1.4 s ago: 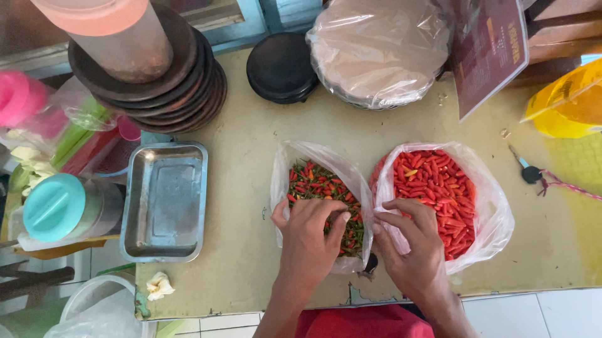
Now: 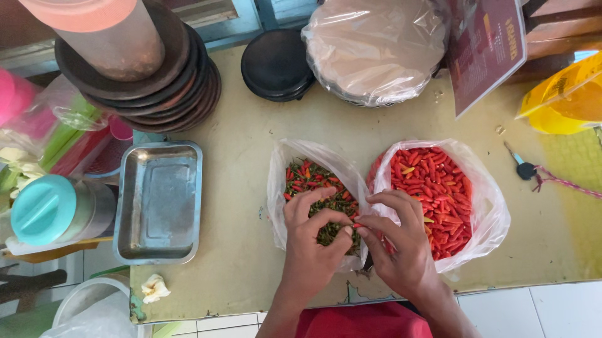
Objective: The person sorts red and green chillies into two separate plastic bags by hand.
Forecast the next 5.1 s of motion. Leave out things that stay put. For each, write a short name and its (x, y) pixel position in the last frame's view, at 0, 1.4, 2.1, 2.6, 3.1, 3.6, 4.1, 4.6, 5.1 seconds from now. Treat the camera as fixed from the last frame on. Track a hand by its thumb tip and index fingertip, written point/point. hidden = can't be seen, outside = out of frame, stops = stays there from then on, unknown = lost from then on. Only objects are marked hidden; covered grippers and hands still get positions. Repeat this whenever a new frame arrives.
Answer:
plastic bag of mixed green and red chillies: (318, 202) (318, 202) (318, 202) (318, 202) (318, 202) (318, 202) (312, 205) (312, 206) (302, 208)
small red chilli: hidden (318, 200) (359, 217) (357, 222) (358, 230) (394, 207) hidden hidden hidden
left hand: (347, 232)/(346, 225) (316, 209)/(310, 203) (352, 223)/(347, 217) (348, 227)/(343, 220) (348, 234)/(345, 229) (314, 209)/(303, 193) (263, 214)/(261, 211) (276, 217)/(260, 213) (241, 211)/(246, 196)
right hand: (361, 230)/(362, 218) (429, 201)/(434, 193) (364, 228)/(366, 213) (361, 230)/(363, 217) (361, 238)/(363, 227) (396, 217)/(399, 207) (407, 200)/(418, 179) (293, 238)/(277, 177) (278, 228)/(266, 180)

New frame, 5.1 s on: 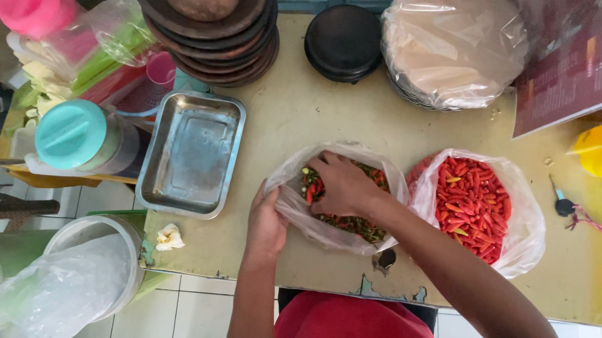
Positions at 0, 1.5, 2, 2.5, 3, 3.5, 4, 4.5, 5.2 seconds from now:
small red chilli: hidden hidden hidden hidden (408, 216) (402, 216) (423, 217) (463, 207) hidden
left hand: (274, 187)/(281, 173) (322, 198)/(316, 185) (348, 203)/(348, 193) (369, 193)/(366, 185) (400, 219)/(396, 208) (393, 221)/(391, 215) (380, 201)/(381, 197) (353, 203)/(351, 198) (376, 205)/(371, 199)
right hand: (312, 212)/(308, 161) (359, 205)/(364, 185) (379, 216)/(378, 198) (398, 221)/(404, 203) (407, 223)/(414, 210) (403, 230)/(411, 216) (423, 226)/(420, 214) (465, 215)/(471, 205) (470, 208)/(476, 197)

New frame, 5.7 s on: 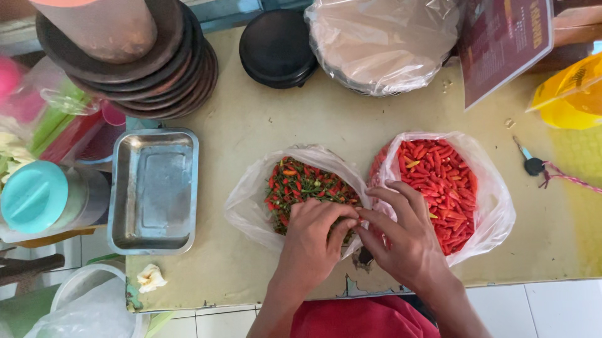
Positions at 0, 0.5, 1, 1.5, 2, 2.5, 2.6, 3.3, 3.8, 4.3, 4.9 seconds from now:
small red chilli: (358, 222) (358, 219) (351, 229) (418, 208) hidden hidden hidden hidden hidden hidden hidden
small red chilli: hidden hidden hidden (326, 210) (330, 208) (335, 211) (336, 212) (343, 218) (401, 198) hidden hidden
left hand: (354, 222)/(353, 215) (349, 219)/(348, 213) (342, 221)/(341, 216) (314, 201)/(304, 194) (325, 214)/(318, 208) (333, 215)/(329, 209) (333, 215)/(328, 210) (318, 217)/(316, 212) (306, 202)/(301, 200) stops
right hand: (362, 230)/(361, 212) (360, 224)/(360, 210) (349, 240)/(348, 225) (397, 212)/(398, 199) (428, 193)/(439, 180) (344, 224)/(344, 205) (343, 222)/(342, 207) (344, 228)/(342, 216) (400, 207)/(405, 193) (424, 193)/(431, 186) (423, 194)/(435, 182)

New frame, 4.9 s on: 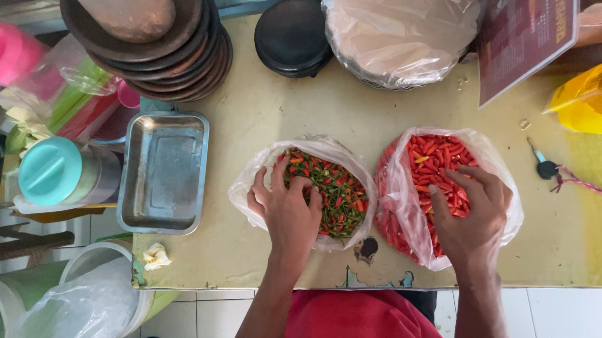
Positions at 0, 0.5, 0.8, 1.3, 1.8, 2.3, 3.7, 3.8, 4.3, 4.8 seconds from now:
small red chilli: hidden hidden hidden hidden hidden (343, 214) (335, 210) (348, 213) (396, 206) hidden
left hand: (315, 192)/(309, 188) (324, 200)/(317, 194) (318, 206)/(313, 203) (342, 216)/(338, 209) (345, 213)/(340, 205) (351, 218)/(342, 205) (332, 211)/(328, 204) (341, 214)/(342, 208) (387, 213)/(387, 204) (334, 200)/(333, 190)
right hand: (434, 191)/(448, 179) (384, 207)/(389, 193) (356, 215)/(364, 198) (351, 217)/(351, 205) (360, 211)/(363, 200) (355, 218)/(357, 209) (340, 223)/(341, 196) (346, 223)/(347, 202) (399, 218)/(402, 203) (454, 188)/(464, 184)

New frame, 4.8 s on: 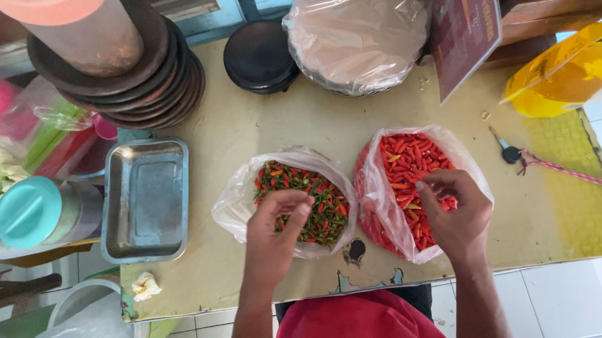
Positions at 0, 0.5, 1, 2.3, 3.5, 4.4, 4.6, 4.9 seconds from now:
plastic bag of mixed green and red chillies: (290, 202) (290, 202) (291, 206) (280, 211) stops
left hand: (307, 207)/(306, 198) (295, 228)/(291, 220) (282, 268)/(269, 245) (255, 232)/(252, 216) (225, 229)/(202, 217) (281, 208)/(275, 202) (281, 209)/(275, 204) (286, 215)/(282, 208)
right hand: (421, 185)/(430, 179) (399, 194)/(403, 188) (290, 244)/(285, 212) (293, 203)/(300, 175) (288, 212)/(294, 178) (293, 226)/(291, 185) (295, 223)/(295, 183) (300, 217)/(294, 197)

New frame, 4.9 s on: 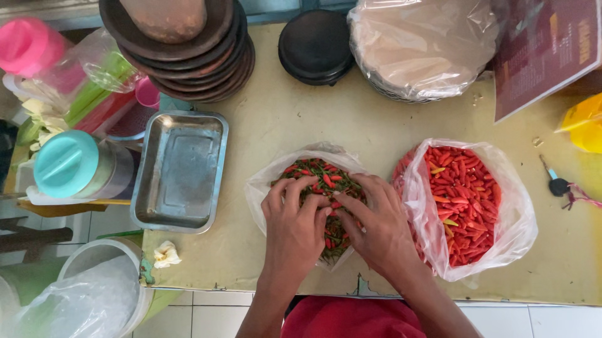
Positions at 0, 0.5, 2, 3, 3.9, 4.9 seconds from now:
small red chilli: (336, 205) (356, 205) hidden hidden hidden hidden
small orange chilli: hidden hidden hidden (356, 203) (382, 219) (442, 197)
left hand: (327, 209)/(325, 203) (346, 208)/(343, 203) (332, 201)/(326, 195) (356, 208)/(351, 200) (371, 225)/(366, 216) (316, 199)/(308, 195)
right hand: (341, 214)/(339, 193) (359, 212)/(362, 199) (463, 192)/(474, 188) (385, 219)/(398, 197) (384, 228)/(389, 213) (439, 201)/(450, 195)

